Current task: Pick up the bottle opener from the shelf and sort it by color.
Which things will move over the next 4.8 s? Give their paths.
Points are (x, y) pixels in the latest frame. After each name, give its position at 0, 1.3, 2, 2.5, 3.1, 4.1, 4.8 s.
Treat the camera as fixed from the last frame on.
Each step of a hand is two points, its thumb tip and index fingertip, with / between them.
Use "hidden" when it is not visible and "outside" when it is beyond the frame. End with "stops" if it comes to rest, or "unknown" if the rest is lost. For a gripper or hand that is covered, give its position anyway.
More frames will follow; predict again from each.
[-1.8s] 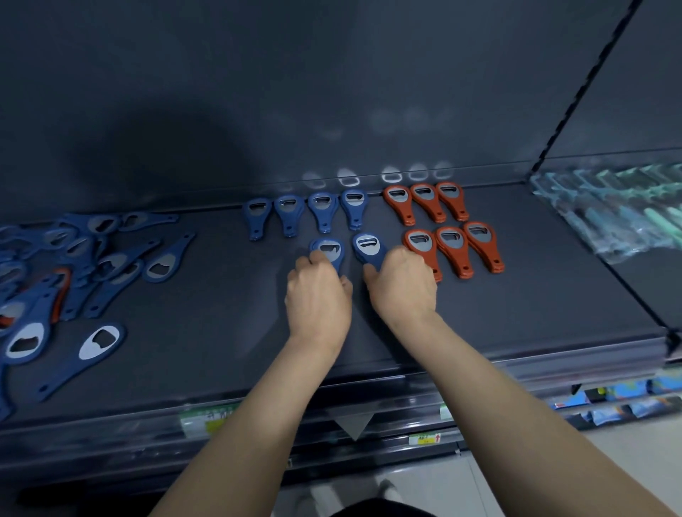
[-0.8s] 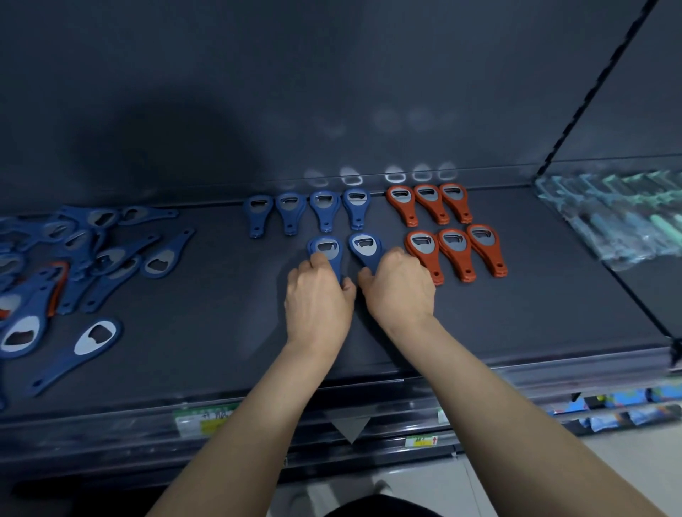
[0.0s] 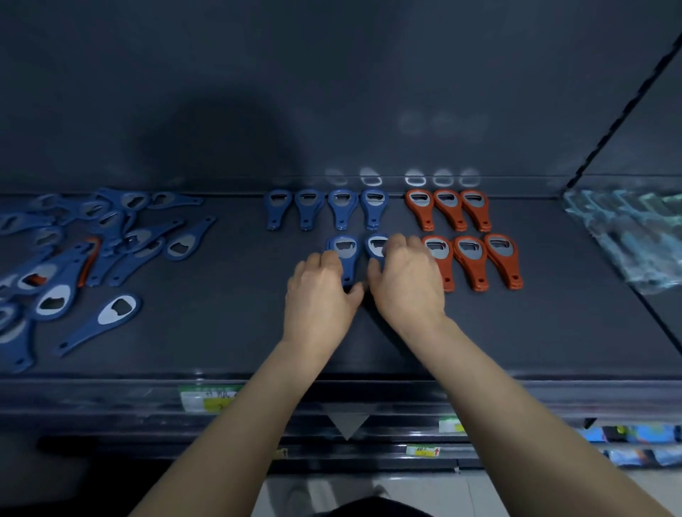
blue bottle opener stack: (377, 252) (390, 258) stops
bunch of blue bottle openers: (59, 282) (45, 279) outside (103, 241) (98, 240) (188, 238) (195, 241)
blue bottle opener: hidden (98, 228) (108, 233) (154, 205) (185, 219) (264, 275) (286, 277)
left hand: (357, 277)/(336, 272) (93, 279)/(58, 247) (37, 258)/(16, 264) (138, 263)/(106, 246) (125, 259)/(113, 257) (234, 251)/(226, 240) (228, 263)/(225, 252)
right hand: (380, 255)/(390, 251) (98, 256)/(109, 230) (117, 251)/(129, 227) (177, 218)/(170, 214) (205, 231)/(193, 226) (266, 274)/(258, 244) (301, 271)/(277, 241)

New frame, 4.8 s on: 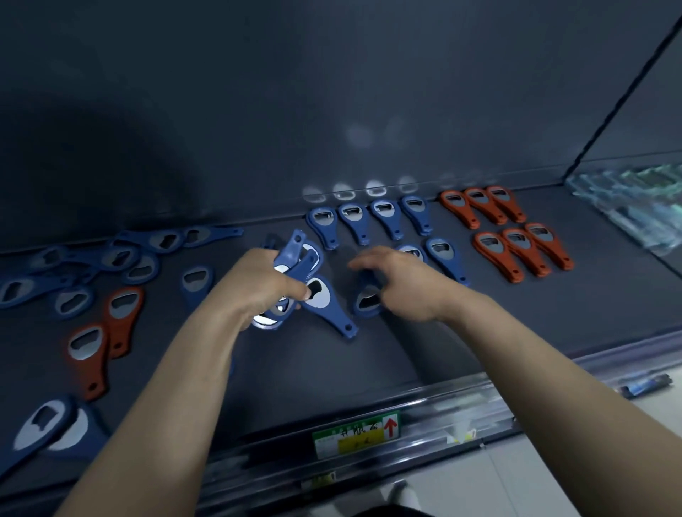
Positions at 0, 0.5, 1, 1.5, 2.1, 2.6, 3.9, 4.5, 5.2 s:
bunch of blue bottle openers: (291, 277) (259, 287) (323, 264) (329, 263) (298, 287) (268, 291) (270, 297) (272, 295) hidden
blue bottle opener: (369, 296) (333, 296) (374, 284) (370, 281) stops
blue bottle opener: hidden hidden hidden hidden hidden hidden (279, 285) (316, 287) (328, 271)
left hand: (311, 293)/(300, 282) (282, 307)/(273, 298) (343, 281)/(329, 268) (356, 273)/(344, 261) (322, 297)/(313, 281) (283, 279)/(286, 281) (273, 297)/(277, 287) (292, 292)/(295, 274) (263, 311)/(280, 289)
right hand: (381, 288)/(345, 261) (339, 294)/(360, 288) (380, 286)/(397, 299) (368, 294)/(389, 294) (378, 277)/(381, 267) (309, 294)/(305, 294) (334, 290)/(321, 292) (331, 287)/(327, 272) (319, 285)/(342, 282)

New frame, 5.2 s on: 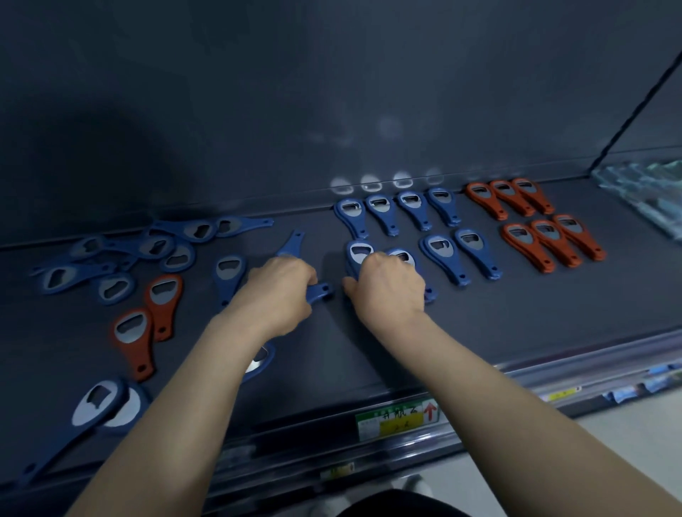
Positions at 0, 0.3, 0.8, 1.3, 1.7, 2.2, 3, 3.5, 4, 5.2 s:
blue bottle opener: (361, 260) (363, 265) (365, 273) (372, 271) stops
blue bottle opener stack: (314, 291) (337, 304) (326, 288) (327, 277) (316, 251) (317, 223) stops
blue bottle opener: (288, 249) (288, 249) (288, 249) (288, 249) (288, 249) (288, 249) (265, 272) (292, 291) (291, 289) (334, 294)
blue bottle opener: (228, 277) (228, 277) (228, 277) (228, 277) (228, 277) (228, 277) (223, 284) (252, 295) (301, 286) hidden
left hand: (300, 299)/(313, 278) (315, 299)/(353, 291) (348, 292)/(307, 291) (324, 293)/(313, 289) (323, 272)/(313, 268) (327, 240)/(318, 243) (217, 309)/(204, 307) (254, 313)/(236, 304) (258, 318)/(235, 317) (245, 369)/(220, 366)
right hand: (352, 274)/(374, 271) (377, 280)/(388, 280) (369, 281)/(391, 277) (384, 283)/(398, 286) (375, 252)/(378, 257) (368, 233)/(367, 241) (275, 273)/(274, 265) (289, 294)/(312, 285) (285, 293)/(317, 291) (331, 298)/(349, 289)

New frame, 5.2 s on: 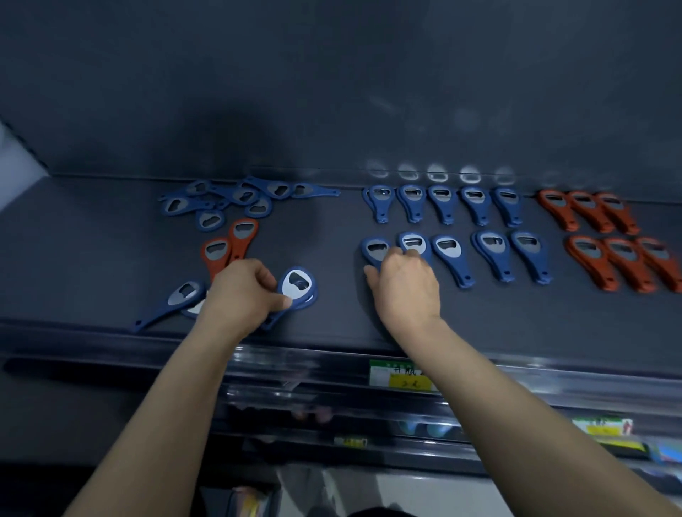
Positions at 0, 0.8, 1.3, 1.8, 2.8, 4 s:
blue bottle opener stack: (292, 293) (324, 256) (338, 254) (344, 251) (367, 277) (367, 277)
blue bottle opener: (311, 191) (311, 191) (311, 191) (311, 191) (318, 190) (377, 191)
blue bottle opener: (271, 188) (271, 188) (271, 188) (271, 188) (281, 188) (338, 195)
left hand: (291, 301)/(273, 292) (326, 267)/(312, 256) (343, 284)/(344, 254) (342, 274)/(348, 256) (271, 192)/(276, 175) (344, 206)/(331, 195)
right hand: (373, 262)/(392, 260) (389, 265)/(395, 260) (389, 269)/(381, 249) (373, 249)/(378, 249) (336, 199)/(334, 197) (365, 210)/(361, 214)

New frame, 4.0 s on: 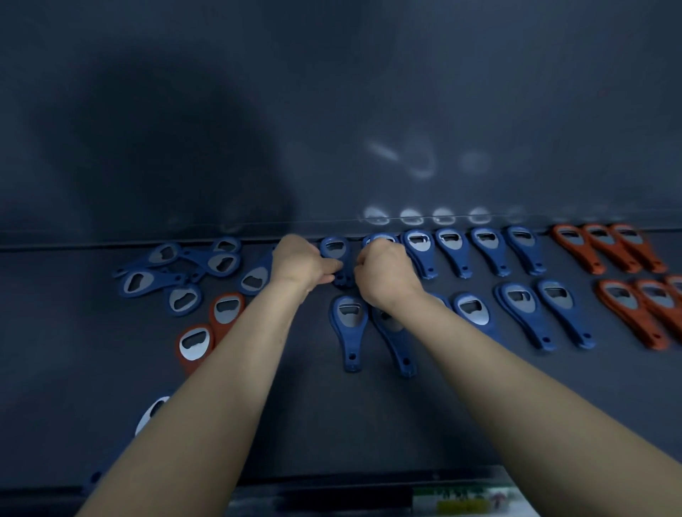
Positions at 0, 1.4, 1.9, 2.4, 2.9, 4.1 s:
blue bottle opener: (380, 245) (339, 254) (333, 247) (340, 251) stops
blue bottle opener: (337, 256) (278, 261) hidden hidden hidden hidden
blue bottle opener: (215, 262) (227, 256) (286, 258) (287, 256) (300, 252) (303, 255)
blue bottle opener: (258, 275) (258, 275) (258, 275) (258, 275) (258, 275) (220, 255)
blue bottle opener: (153, 258) (153, 258) (153, 258) (153, 258) (153, 258) (138, 256)
left hand: (343, 265)/(327, 255) (222, 265)/(214, 247) (296, 264)/(270, 265) (300, 282)/(282, 263) (303, 275)/(301, 267) (127, 266)/(118, 261)
right hand: (369, 270)/(364, 274) (280, 267)/(293, 266) (336, 265)/(330, 273) (342, 268)/(356, 262) (340, 269)/(355, 261) (238, 264)/(233, 255)

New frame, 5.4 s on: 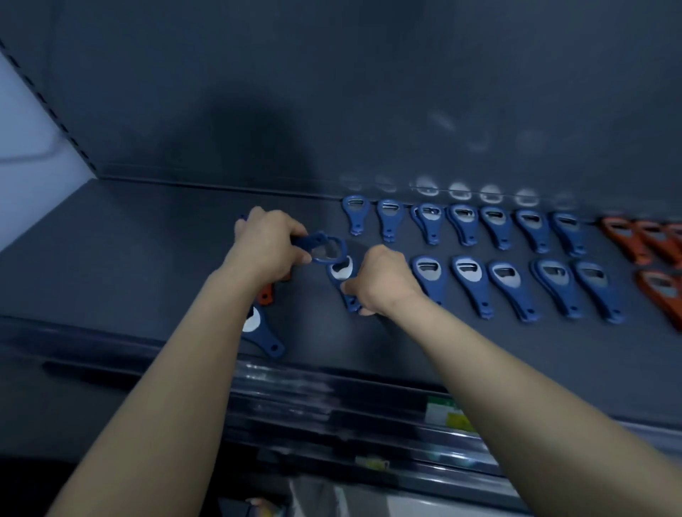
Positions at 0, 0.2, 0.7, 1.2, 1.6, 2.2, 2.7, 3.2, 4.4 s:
blue bottle opener stack: (390, 287) (390, 287) (390, 287) (390, 287) (390, 287) (386, 268) (389, 266) stops
blue bottle opener: (344, 279) (344, 295) (344, 295) (344, 295) hidden hidden hidden hidden hidden
blue bottle opener: (320, 247) (329, 274) (350, 278) (357, 285) (346, 277) stops
blue bottle opener: hidden hidden hidden (314, 249) (328, 269) (355, 279) (318, 253) (301, 218) (317, 211)
blue bottle opener: (252, 233) (252, 233) (252, 233) (252, 233) (252, 233) (252, 233) (252, 233) (254, 236) (301, 197)
left hand: (309, 250)/(309, 242) (311, 272)/(314, 264) (331, 271)/(337, 258) (317, 258)/(313, 266) (318, 281)/(324, 284) (359, 299)/(356, 280) (322, 276)/(310, 262) (229, 235)/(257, 211) (295, 215)/(279, 209)
right hand: (356, 291)/(360, 288) (355, 292)/(372, 294) (357, 281)/(368, 296) (353, 246)/(343, 260) (379, 252)/(364, 251) (388, 285)/(404, 290) (331, 251)/(324, 245) (327, 209)/(322, 210) (362, 213)/(367, 228)

